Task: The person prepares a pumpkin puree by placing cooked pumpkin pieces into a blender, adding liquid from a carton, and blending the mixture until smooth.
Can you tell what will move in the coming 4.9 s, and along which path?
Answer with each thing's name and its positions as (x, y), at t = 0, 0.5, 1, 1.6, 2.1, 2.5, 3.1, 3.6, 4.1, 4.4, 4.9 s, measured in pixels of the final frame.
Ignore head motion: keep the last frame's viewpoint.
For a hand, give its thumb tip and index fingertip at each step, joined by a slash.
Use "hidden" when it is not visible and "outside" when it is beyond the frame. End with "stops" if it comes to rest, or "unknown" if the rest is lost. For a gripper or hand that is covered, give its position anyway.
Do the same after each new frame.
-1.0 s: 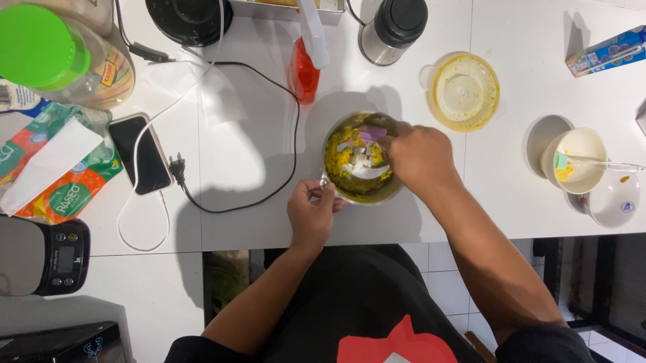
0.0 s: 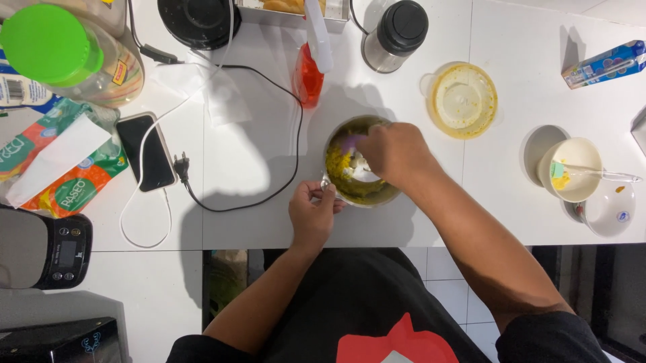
purple spatula: (356, 142) (357, 140) (345, 148) (348, 147) (347, 150) (351, 149) (351, 150) (350, 150) (393, 164) (406, 165) (410, 163)
right hand: (374, 148)/(380, 156) (372, 147)/(382, 149) (357, 153)/(367, 156) (365, 148)/(376, 153) (361, 151)/(370, 162) (363, 153)/(371, 166) (361, 161)/(363, 173) (368, 163)/(368, 168) (409, 175)/(402, 167) (426, 184)/(423, 177) (424, 183)/(428, 190)

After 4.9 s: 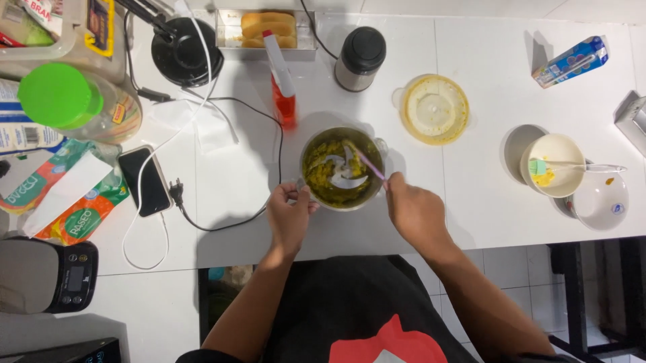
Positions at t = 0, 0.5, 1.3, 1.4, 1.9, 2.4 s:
purple spatula: (372, 167) (492, 83) (503, 85) stops
round translucent yellowish blender lid: (434, 109) (434, 109) (448, 82) (427, 80) (343, 174) (344, 167)
left hand: (303, 186)/(301, 187) (312, 185)/(306, 186) (296, 185)/(290, 183) (294, 176)/(289, 172) (285, 186)/(284, 181) (303, 196)/(300, 196)
right hand: (391, 185)/(395, 192) (505, 101)/(499, 105) (494, 100)/(498, 104) (481, 106)/(488, 109) (400, 167)/(405, 171) (393, 137)/(393, 140)

